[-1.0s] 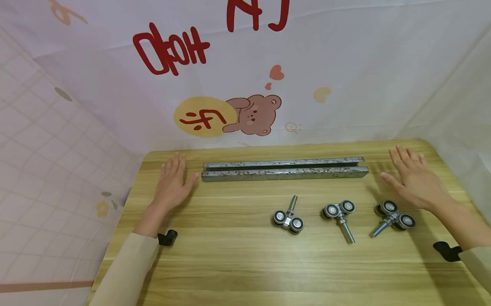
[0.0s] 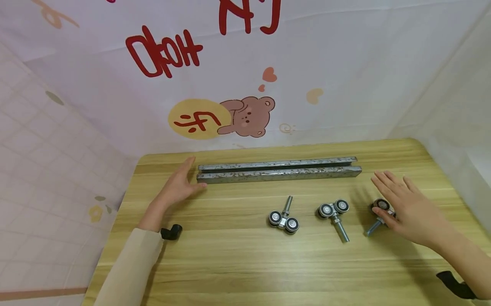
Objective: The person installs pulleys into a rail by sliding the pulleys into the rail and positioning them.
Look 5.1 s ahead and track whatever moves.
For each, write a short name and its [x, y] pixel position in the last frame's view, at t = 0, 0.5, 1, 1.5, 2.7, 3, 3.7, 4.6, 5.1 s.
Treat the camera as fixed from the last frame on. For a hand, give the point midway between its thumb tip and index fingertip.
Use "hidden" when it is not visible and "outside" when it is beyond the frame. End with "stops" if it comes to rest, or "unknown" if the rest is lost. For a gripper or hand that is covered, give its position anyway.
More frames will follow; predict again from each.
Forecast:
steel four-wheel pulley with bolt: [384, 218] [384, 218] [385, 217] [385, 215] [389, 205] [391, 205] [394, 202] [384, 184] [383, 173]
right hand: [374, 193] [368, 224] [372, 236] [371, 232] [396, 214] [404, 208] [409, 195] [397, 176] [396, 163]

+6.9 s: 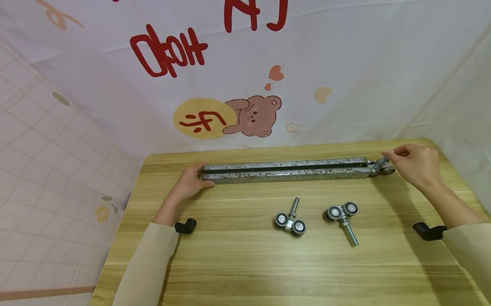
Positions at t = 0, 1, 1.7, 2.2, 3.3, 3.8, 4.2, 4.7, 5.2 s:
steel four-wheel pulley with bolt: [381, 166] [370, 166] [353, 166] [344, 166] [323, 166] [314, 168] [308, 167] [300, 167] [291, 168]
right hand: [392, 154] [379, 155] [362, 158] [352, 156] [328, 158] [319, 158] [311, 159] [303, 160] [293, 161]

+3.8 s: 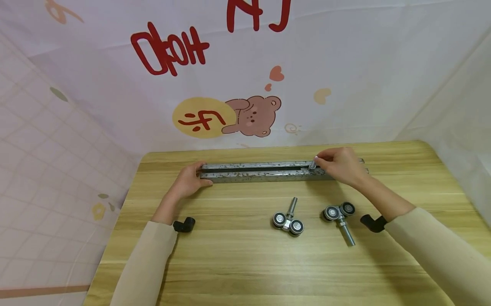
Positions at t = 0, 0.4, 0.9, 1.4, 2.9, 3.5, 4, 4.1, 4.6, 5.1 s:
steel four-wheel pulley with bolt: [312, 168] [306, 168] [298, 167] [289, 168] [270, 169] [263, 168] [257, 168] [255, 168] [251, 169] [246, 169]
right hand: [317, 159] [310, 159] [302, 161] [291, 162] [270, 162] [262, 162] [256, 163] [254, 163] [250, 164] [244, 164]

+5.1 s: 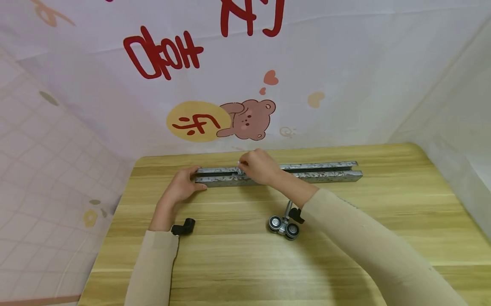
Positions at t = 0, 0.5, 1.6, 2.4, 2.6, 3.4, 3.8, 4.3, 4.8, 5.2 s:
steel four-wheel pulley with bolt: [241, 172] [233, 173] [223, 172] stops
right hand: [239, 168] [231, 168] [220, 169] [246, 169] [256, 171] [308, 194] [332, 217] [346, 241] [349, 252] [354, 251]

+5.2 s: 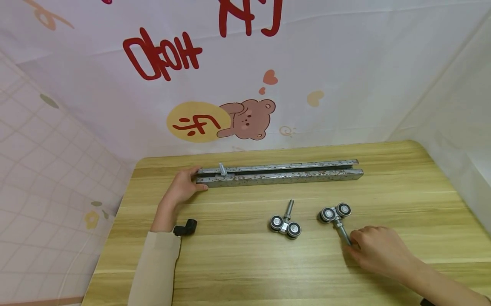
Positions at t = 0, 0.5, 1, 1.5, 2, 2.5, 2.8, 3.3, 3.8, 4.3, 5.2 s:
steel four-wheel pulley with bolt: [338, 220] [337, 215] [332, 207] [326, 204] [321, 201] [325, 200] [333, 199] [348, 195] [364, 190] [378, 180] [374, 168]
right hand: [356, 250] [358, 241] [352, 221] [338, 205] [328, 196] [331, 194] [342, 192] [357, 188] [375, 180] [391, 170] [385, 154]

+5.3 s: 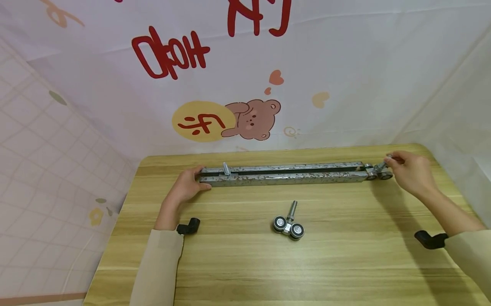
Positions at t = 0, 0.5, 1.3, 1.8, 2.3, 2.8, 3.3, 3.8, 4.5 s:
steel four-wheel pulley with bolt: [378, 170] [372, 170] [363, 170] [357, 169] [350, 169] [343, 169] [336, 169] [330, 169] [321, 169]
right hand: [389, 157] [382, 157] [372, 159] [366, 159] [358, 160] [350, 160] [343, 160] [337, 161] [327, 161]

